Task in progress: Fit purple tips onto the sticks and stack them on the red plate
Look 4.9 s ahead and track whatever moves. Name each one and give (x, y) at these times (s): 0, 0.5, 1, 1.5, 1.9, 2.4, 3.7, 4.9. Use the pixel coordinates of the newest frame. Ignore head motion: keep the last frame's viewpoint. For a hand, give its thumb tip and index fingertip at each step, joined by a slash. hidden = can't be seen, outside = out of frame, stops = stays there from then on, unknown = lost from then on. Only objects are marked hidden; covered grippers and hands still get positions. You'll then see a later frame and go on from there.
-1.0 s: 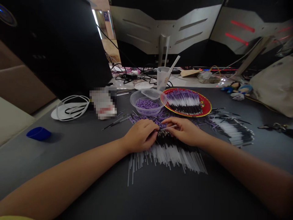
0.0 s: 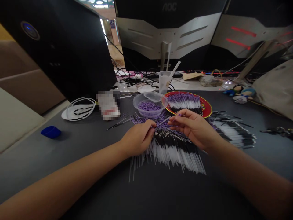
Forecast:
thin clear stick with purple tip: (163, 122) (163, 133) (161, 135) (161, 138) (158, 143) (157, 149) (159, 147) hidden
left hand: (153, 131)/(156, 128) (149, 142)/(152, 139) (150, 143)/(154, 141) (150, 144)/(154, 142) (154, 148)/(156, 146) (154, 153)/(154, 154) (153, 149)/(161, 144) (154, 151)/(162, 146)
right hand: (175, 118)/(178, 118) (175, 125)/(178, 125) (174, 127)/(178, 128) (175, 127)/(179, 129) (167, 141)/(171, 140) (164, 149)/(158, 150) (169, 135)/(164, 132) (170, 140)/(167, 139)

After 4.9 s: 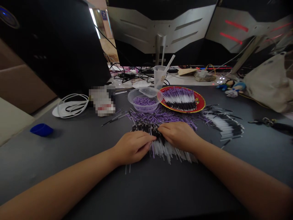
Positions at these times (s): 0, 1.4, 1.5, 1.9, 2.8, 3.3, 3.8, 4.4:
thin clear stick with black end: hidden (153, 137) (153, 136) (153, 129) (162, 123) (155, 134) (155, 123) (151, 134)
left hand: (149, 144)/(157, 139) (152, 140)/(151, 140) (152, 139)/(151, 138) (145, 133)/(151, 130) (147, 137)/(156, 129) (149, 141)/(157, 129) (144, 129)/(145, 127) (147, 132)/(150, 128)
right hand: (164, 133)/(162, 133) (157, 137)/(154, 138) (158, 135)/(155, 134) (159, 129)/(160, 127) (174, 113)/(175, 113) (159, 132)/(157, 129) (170, 120)/(171, 120) (156, 140)/(152, 139)

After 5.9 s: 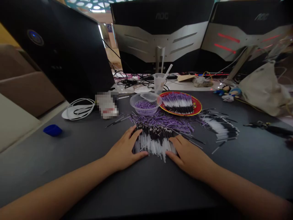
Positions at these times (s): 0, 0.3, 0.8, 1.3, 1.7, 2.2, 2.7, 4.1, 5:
pile of black-and-clear sticks: (155, 144) (155, 143) (153, 147) (156, 165) (158, 165) (159, 161) (159, 163) (153, 153) (151, 155)
left hand: (146, 154)/(142, 131) (150, 157)/(151, 131) (157, 166)/(157, 136) (165, 201)/(159, 150) (165, 182)/(158, 146) (159, 186)/(155, 145) (170, 199)/(161, 141) (161, 194)/(176, 166) (160, 196)/(177, 167)
right hand: (169, 151)/(169, 142) (162, 148)/(162, 134) (152, 155)/(156, 140) (156, 174)/(158, 151) (157, 185)/(158, 149) (164, 188)/(160, 147) (166, 193)/(153, 154) (153, 138)/(145, 129) (165, 119)/(160, 120)

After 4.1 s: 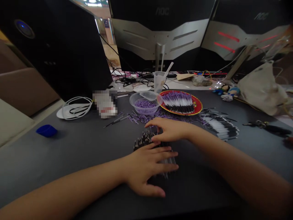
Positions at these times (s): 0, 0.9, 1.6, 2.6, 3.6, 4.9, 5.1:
left hand: (165, 198)/(180, 168) (164, 199)/(180, 169) (144, 126)/(143, 120) (146, 148)/(153, 147) (149, 133)/(153, 131) (151, 137)/(154, 137) (151, 137)/(153, 138)
right hand: (155, 139)/(146, 129) (166, 119)/(161, 120) (157, 123)/(153, 117) (159, 128)/(154, 127) (159, 123)/(158, 118) (157, 127)/(158, 128) (157, 127)/(159, 127)

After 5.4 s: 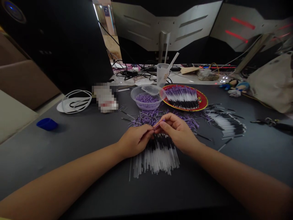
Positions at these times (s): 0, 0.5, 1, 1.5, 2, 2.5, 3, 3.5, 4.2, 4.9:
thin clear stick with purple tip: (156, 125) (156, 125) (153, 127) (147, 119) (151, 128) (150, 119) (152, 117) (154, 117) (155, 120) (155, 129)
left hand: (152, 133)/(154, 134) (151, 133)/(153, 135) (151, 131)/(152, 134) (146, 122)/(149, 118) (148, 128)/(152, 123) (150, 129)/(153, 124) (150, 130)/(155, 127) (150, 130)/(155, 127) (151, 130)/(157, 128) (154, 130)/(155, 131)
right hand: (159, 122)/(161, 124) (159, 123)/(161, 125) (157, 126)/(154, 128) (179, 120)/(177, 120) (177, 117)/(174, 118) (173, 116)/(173, 116) (172, 116)/(173, 116) (171, 115)/(168, 115) (167, 119)/(168, 118) (156, 129)/(159, 128)

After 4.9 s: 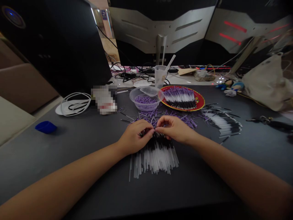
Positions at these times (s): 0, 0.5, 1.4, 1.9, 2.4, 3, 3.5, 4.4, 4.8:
thin clear stick with purple tip: (154, 129) (155, 128) (162, 118) (161, 120) (154, 118) (156, 125) hidden hidden hidden
left hand: (153, 131)/(154, 131) (155, 130)/(155, 129) (151, 131)/(156, 124) (152, 132)/(156, 122) (143, 117)/(142, 116) (153, 126)/(155, 122) (141, 120)/(143, 112) (135, 118)/(137, 116) (135, 120)/(137, 117)
right hand: (155, 130)/(158, 128) (156, 130)/(158, 129) (173, 107)/(171, 107) (160, 124)/(156, 120) (166, 120)/(165, 119) (157, 129)/(156, 129) (164, 110)/(164, 110) (183, 112)/(184, 112) (185, 116)/(184, 118)

